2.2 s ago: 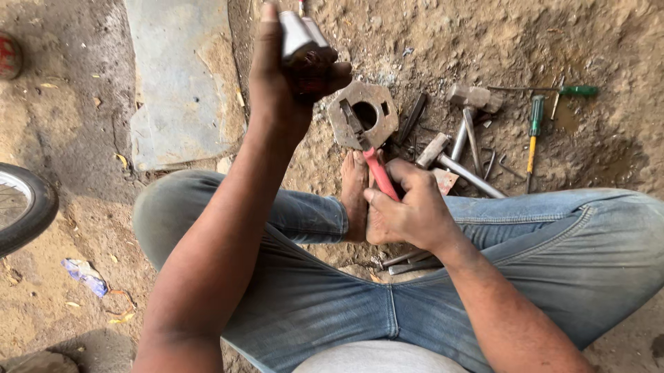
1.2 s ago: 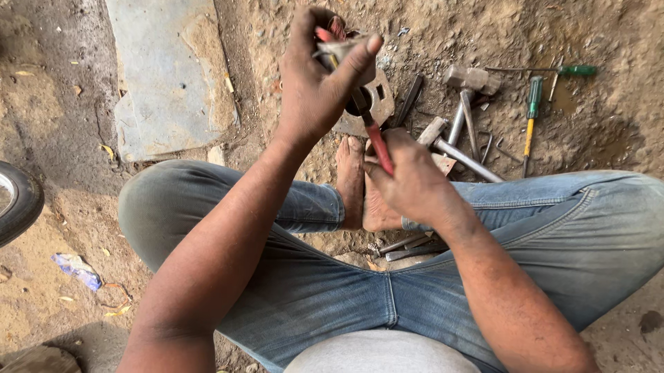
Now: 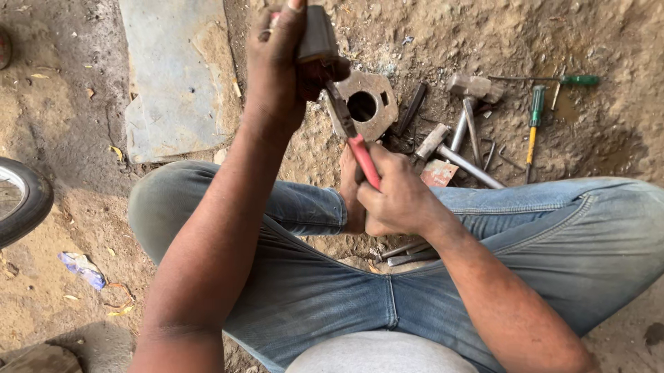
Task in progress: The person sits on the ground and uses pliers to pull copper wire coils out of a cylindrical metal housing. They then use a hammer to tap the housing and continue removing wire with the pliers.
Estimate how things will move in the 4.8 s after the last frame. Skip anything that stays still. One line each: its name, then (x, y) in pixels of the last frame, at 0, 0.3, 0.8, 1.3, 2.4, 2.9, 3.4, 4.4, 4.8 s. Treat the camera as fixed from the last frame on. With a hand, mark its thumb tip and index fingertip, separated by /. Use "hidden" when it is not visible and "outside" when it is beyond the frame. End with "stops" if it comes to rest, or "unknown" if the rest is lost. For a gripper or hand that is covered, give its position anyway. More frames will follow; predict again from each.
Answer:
cylindrical metal motor housing: (315, 37) (317, 39) (336, 55) (206, 6) (322, 84) (353, 131) (366, 127) (370, 139) (370, 139)
red-handled pliers: (355, 140) (369, 148) (367, 154) (326, 205) (408, 126) (407, 120) (403, 113) (390, 104) (402, 131)
copper wire coil: (314, 77) (320, 80) (325, 98) (256, 151) (398, 40) (389, 33) (377, 22) (371, 11) outside
left hand: (291, 9)/(299, 10) (285, 3)/(317, 13) (314, 20)/(339, 23) outside (337, 79)/(315, 72) (363, 137)/(348, 111) (380, 134)/(369, 123) (379, 36)/(362, 22) outside
right hand: (366, 184)/(362, 171) (379, 188)/(366, 158) (379, 202)/(366, 192) (351, 249)/(326, 219) (404, 165)/(397, 158) (402, 154)/(402, 145) (402, 142)/(401, 125) (390, 138)/(379, 119) (395, 136)/(396, 139)

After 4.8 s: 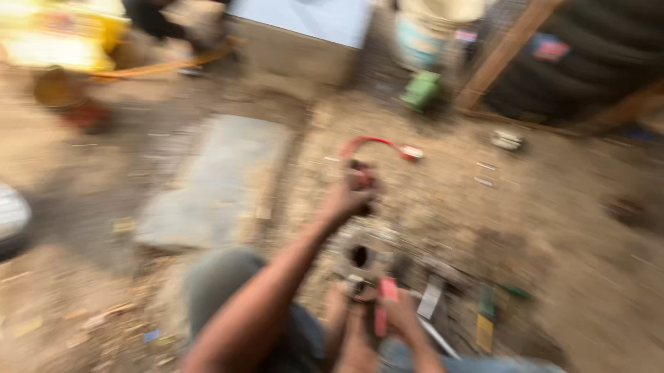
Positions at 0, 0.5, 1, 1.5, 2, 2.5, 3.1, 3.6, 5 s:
red-handled pliers: (386, 292) (393, 314) stops
copper wire coil: (361, 182) (382, 205) (418, 242) (397, 223) (391, 214) (400, 229) (416, 254) (415, 283) (399, 235)
left hand: (378, 190)/(369, 162) (392, 209)/(386, 200) (419, 248)/(417, 240) (400, 208)/(391, 219) (385, 189)/(387, 204) (364, 181)/(399, 203) (416, 235)/(411, 242) (423, 310)/(398, 282) (406, 249)/(388, 239)
right hand: (381, 294)/(380, 297) (413, 315)/(422, 304) (377, 320)/(382, 290) (370, 319)/(372, 302) (368, 316)/(375, 292) (373, 314)/(378, 291) (383, 300)/(385, 273) (387, 319)/(382, 312) (395, 285)/(404, 273)

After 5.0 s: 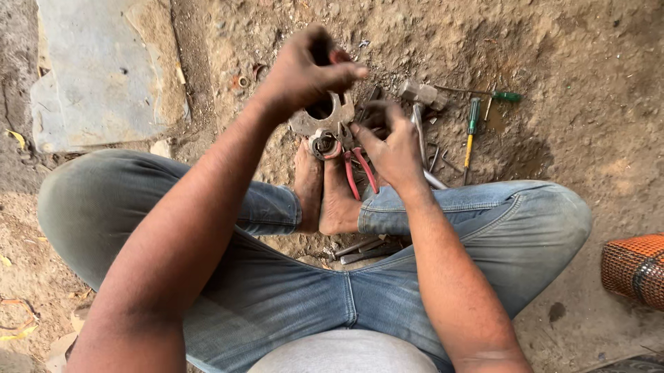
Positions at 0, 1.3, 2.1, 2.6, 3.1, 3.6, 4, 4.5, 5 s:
cylindrical metal motor housing: (325, 144) (325, 144) (323, 139) (387, 91) (385, 77) (368, 104) (375, 120) (380, 121) (403, 134)
copper wire coil: (336, 58) (277, 170) stops
left hand: (359, 76)/(334, 67) (304, 108)/(303, 108) (329, 138)/(334, 125) (373, 131)/(360, 66) (369, 108)/(367, 72) (348, 84)/(357, 82) (360, 88)/(367, 99) (328, 71)/(359, 105) (335, 90)/(362, 117)
right hand: (354, 130)/(364, 110) (353, 135)/(358, 131) (363, 133)/(366, 130) (397, 104)/(372, 93) (401, 104)/(382, 94) (374, 111)/(368, 100) (386, 110)/(381, 106) (386, 117)/(383, 110) (370, 126)/(368, 123)

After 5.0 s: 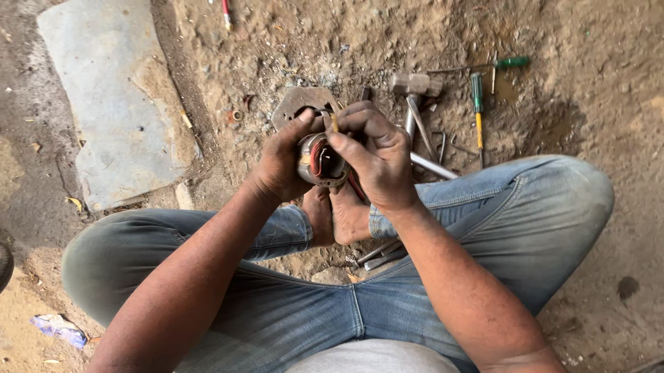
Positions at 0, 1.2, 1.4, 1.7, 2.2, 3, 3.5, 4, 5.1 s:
cylindrical metal motor housing: (323, 160) (315, 124) (341, 109) (338, 121) (280, 109) (321, 104) stops
small steel-handled hammer: (422, 163) (422, 163) (422, 163) (422, 163) (422, 163) (399, 151) (391, 88) (423, 67) (377, 98)
left hand: (305, 108)/(341, 126) (341, 104)/(348, 87) (373, 118)/(365, 75) (362, 134)/(347, 100) (314, 117)/(286, 91) (338, 132)/(320, 95) (325, 109)/(317, 92) (327, 108)/(320, 85) (330, 112)/(322, 85)
right hand: (337, 139)/(338, 136) (349, 115)/(344, 99) (375, 86)/(371, 83) (355, 68)/(360, 64) (384, 91)/(386, 75) (390, 164)/(414, 143) (384, 106)/(384, 124) (398, 100)/(393, 114) (359, 104)/(361, 117)

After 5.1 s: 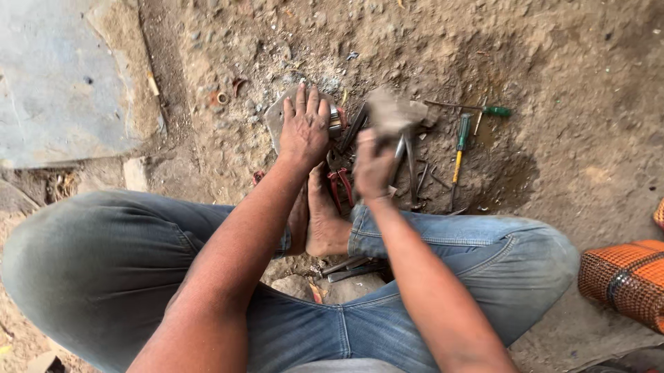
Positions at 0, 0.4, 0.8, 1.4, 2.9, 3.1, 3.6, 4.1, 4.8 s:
cylindrical metal motor housing: (330, 118) (320, 111) (325, 118) (330, 118) (329, 118) (331, 120) (329, 121) (330, 121) (361, 82)
small steel-handled hammer: (385, 124) (429, 117) (412, 131) (358, 133) (355, 134) (412, 111) (406, 122) (384, 125) (360, 149)
left hand: (327, 120)/(324, 90) (342, 127)/(322, 108) (326, 125)/(347, 114) (323, 121)/(323, 98) (329, 128)/(325, 99) (325, 131)/(324, 102) (326, 130)/(322, 101) (325, 126)/(323, 99) (370, 117)/(368, 55)
right hand: (365, 124)/(362, 137) (408, 126)/(401, 147) (396, 137)/(388, 158) (350, 133)/(354, 150) (341, 140)/(350, 153) (382, 124)/(376, 137) (366, 128)/(368, 149) (355, 129)/(358, 144) (358, 164)/(362, 151)

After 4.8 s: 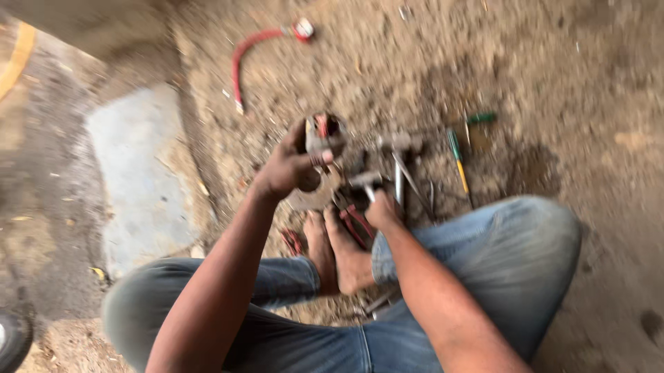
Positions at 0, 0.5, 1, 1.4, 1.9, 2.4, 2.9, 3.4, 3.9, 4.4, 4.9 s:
cylindrical metal motor housing: (324, 137) (274, 174) (268, 181) (299, 169) (287, 167) (263, 153) (292, 156) (314, 175) (329, 171) (328, 169) (324, 174)
small steel-handled hammer: (369, 191) (369, 188) (360, 183) (357, 195) (350, 223) (350, 223) (350, 223) (366, 199) (373, 196) (352, 166) (341, 172)
left hand: (335, 158)/(325, 117) (293, 209)/(272, 133) (287, 210)/(265, 152) (309, 189)/(291, 132) (255, 140)/(299, 147) (220, 138)/(273, 137) (319, 176)/(279, 120) (322, 187)/(312, 148) (332, 181)/(322, 144) (329, 177)/(319, 155) (334, 176)/(319, 153)
right hand: (370, 203)/(371, 191) (374, 207)/(375, 199) (336, 171)/(342, 163) (320, 149)/(307, 140) (300, 169)/(301, 141) (313, 156)/(313, 149) (318, 155)/(308, 155) (349, 182)/(359, 182) (365, 209)/(381, 203) (348, 179)/(351, 188) (341, 177)/(345, 187)

